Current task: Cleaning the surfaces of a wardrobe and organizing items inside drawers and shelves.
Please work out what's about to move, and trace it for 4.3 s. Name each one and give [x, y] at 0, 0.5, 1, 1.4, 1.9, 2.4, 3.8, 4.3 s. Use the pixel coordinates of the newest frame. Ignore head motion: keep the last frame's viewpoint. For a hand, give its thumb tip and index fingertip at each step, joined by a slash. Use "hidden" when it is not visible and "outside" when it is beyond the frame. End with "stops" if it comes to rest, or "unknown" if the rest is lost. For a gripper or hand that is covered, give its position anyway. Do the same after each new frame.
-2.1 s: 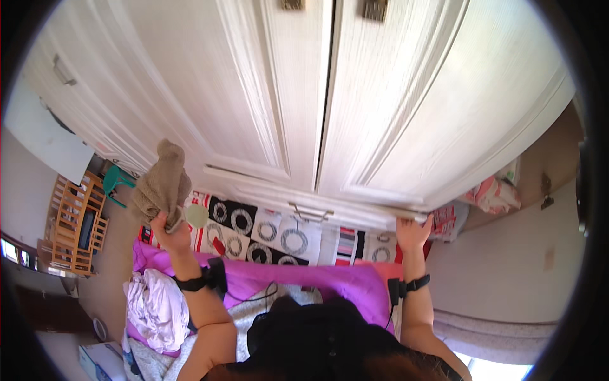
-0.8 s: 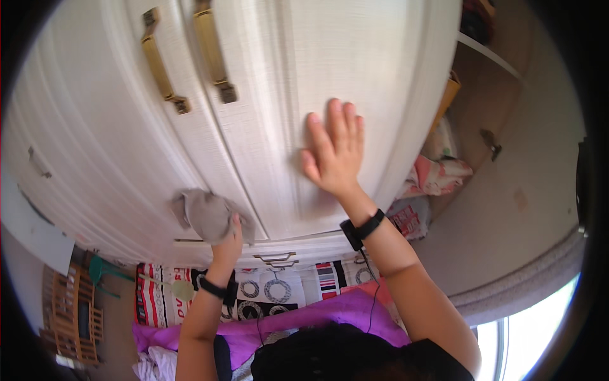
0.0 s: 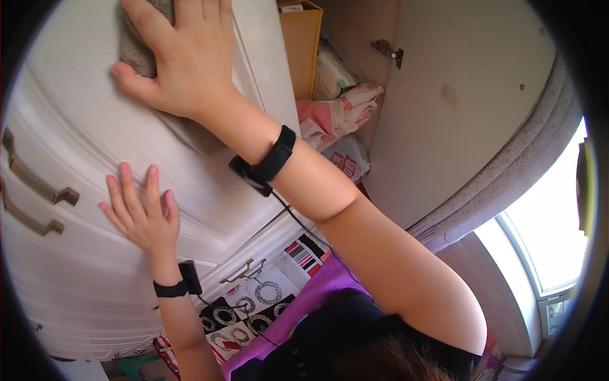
gray-brown cleaning cloth: [147, 48] [283, 200] [332, 172] [348, 223] [358, 271] [341, 264] [186, 314] [220, 317]
pink and white floral towel: [338, 114] [338, 114] [334, 118] [334, 162] [333, 236] [288, 248] outside outside
left hand: [163, 187]/[154, 164] [160, 189]/[149, 166] [153, 189]/[146, 166] [155, 197]/[145, 175] [316, 262]/[309, 242] [250, 277]/[243, 260] unknown
right hand: [135, 56]/outside [277, 213]/[271, 199] [320, 137]/[334, 116] [354, 186]/[351, 180] [341, 242]/[329, 237] [322, 247]/[323, 247] [157, 309]/[153, 312] [191, 318]/[183, 310]

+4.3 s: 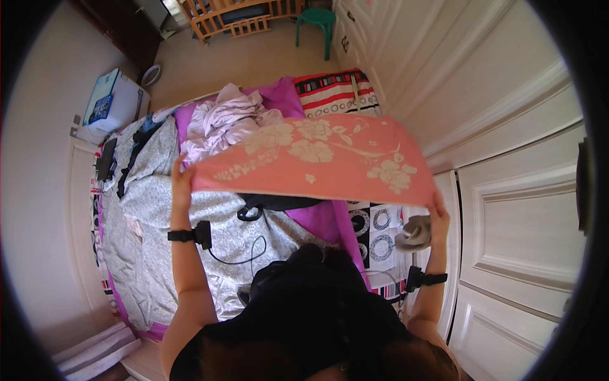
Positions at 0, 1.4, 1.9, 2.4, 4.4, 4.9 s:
gray-brown cleaning cloth: [414, 233] [318, 269] [312, 257] [322, 225] [316, 248] [379, 240]
pink and white floral towel: [314, 160] [287, 209] [286, 213] [260, 201] [285, 234] [353, 185]
left hand: [193, 168]/[188, 153] [273, 253]/[271, 248] [270, 232]/[282, 226] [211, 204]/[222, 194] [268, 250]/[267, 249] [316, 181]/[311, 166]
right hand: [429, 204]/[435, 193] [310, 258]/[307, 245] [305, 235]/[299, 237] [304, 199]/[299, 194] [313, 231]/[311, 230] [382, 223]/[382, 214]

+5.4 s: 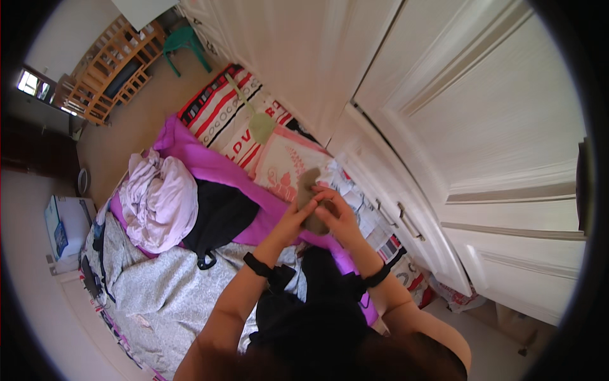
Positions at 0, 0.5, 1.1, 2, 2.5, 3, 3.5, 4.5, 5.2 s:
gray-brown cleaning cloth: [312, 198] [430, 152] [467, 76] outside [269, 91] [181, 111] [138, 111] [228, 1] outside
left hand: [313, 204]/[317, 196] [442, 182]/[462, 167] [471, 105]/[501, 72] outside [284, 74]/[283, 66] [171, 128]/[187, 111] [133, 102]/[141, 94] outside outside
right hand: [317, 211]/[316, 198] [467, 189]/[468, 188] [479, 195]/[486, 181] [469, 103]/[469, 83] [476, 105]/[480, 88] [475, 80]/[478, 70] outside [247, 12]/[244, 13] [222, 2]/outside

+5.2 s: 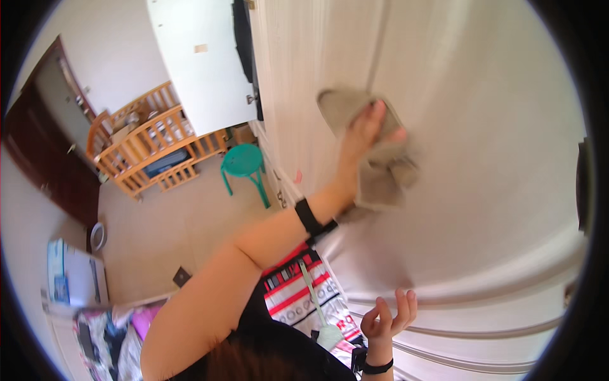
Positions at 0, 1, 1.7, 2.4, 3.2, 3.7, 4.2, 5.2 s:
gray-brown cleaning cloth: [373, 148] [280, 39] [299, 145] [345, 178] [342, 230] [333, 232] [338, 221] [345, 227]
left hand: [396, 164]/[390, 120] [276, 49]/[278, 2] [288, 55]/[298, 65] [285, 54]/[304, 56] [279, 63]/[287, 58] [324, 135]/[335, 126] [321, 132]/[330, 128] [321, 135]/[329, 138]
right hand: [380, 308]/[381, 300] [296, 43]/[306, 10] [299, 148]/[299, 129] [342, 160]/[365, 185] [335, 216]/[339, 222] [327, 215]/[329, 222] [348, 218]/[344, 229] [354, 223]/[357, 225]

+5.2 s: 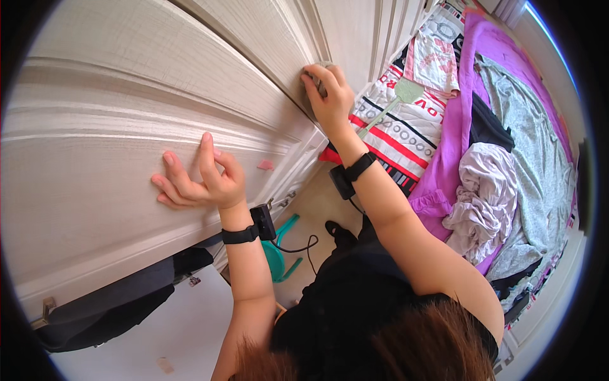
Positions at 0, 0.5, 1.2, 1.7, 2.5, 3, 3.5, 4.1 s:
gray-brown cleaning cloth: [316, 86] [317, 99] [314, 83] [320, 100] [296, 107] [356, 56] [263, 211] [303, 193]
left hand: [209, 151]/[208, 138] [209, 152]/[214, 136] [209, 152]/[217, 136] [212, 151]/[221, 136] [200, 163]/[208, 149] [195, 168]/[187, 161] [208, 152]/[209, 145] [251, 235]/[255, 232]
right hand: [306, 78]/[309, 70] [309, 80]/[312, 77] [308, 76]/[312, 74] [320, 84]/[335, 71] [316, 76]/[328, 78] [360, 37]/[376, 23] [280, 181]/[277, 185] [313, 179]/[298, 178]

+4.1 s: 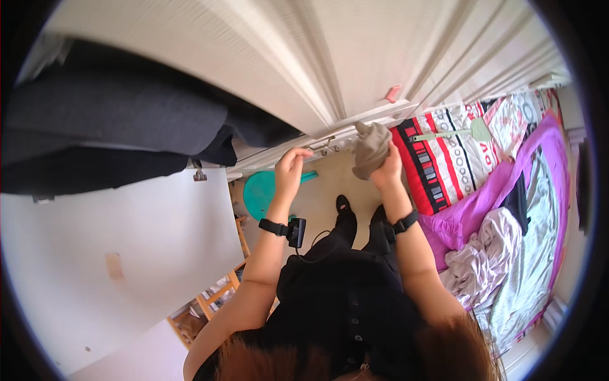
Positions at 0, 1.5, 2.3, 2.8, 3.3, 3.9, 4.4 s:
gray-brown cleaning cloth: [371, 149] [378, 209] [383, 229] [404, 224] [408, 223] [402, 213] [374, 218]
white wooden drawer: [319, 146] [342, 207] [347, 235] stops
small clear bag of pinkish garments: hidden [357, 166] [368, 188] [392, 171] [397, 177] [396, 170] [396, 170]
large clear bag of black and white garments: hidden [287, 183] [287, 183] [287, 183] [291, 181] [286, 202] [306, 204]
left hand: [303, 157]/[310, 156] [345, 230]/[346, 221] [342, 198]/[336, 192] [380, 188]/[374, 177] [295, 193]/[267, 194] [256, 230]/[254, 227] [269, 239]/[266, 237]
right hand: [389, 141]/[374, 132] [371, 218]/[376, 197] [367, 202]/[381, 198] [393, 190]/[409, 178] [403, 200]/[406, 193] [362, 197]/[376, 187] [363, 194]/[371, 205]

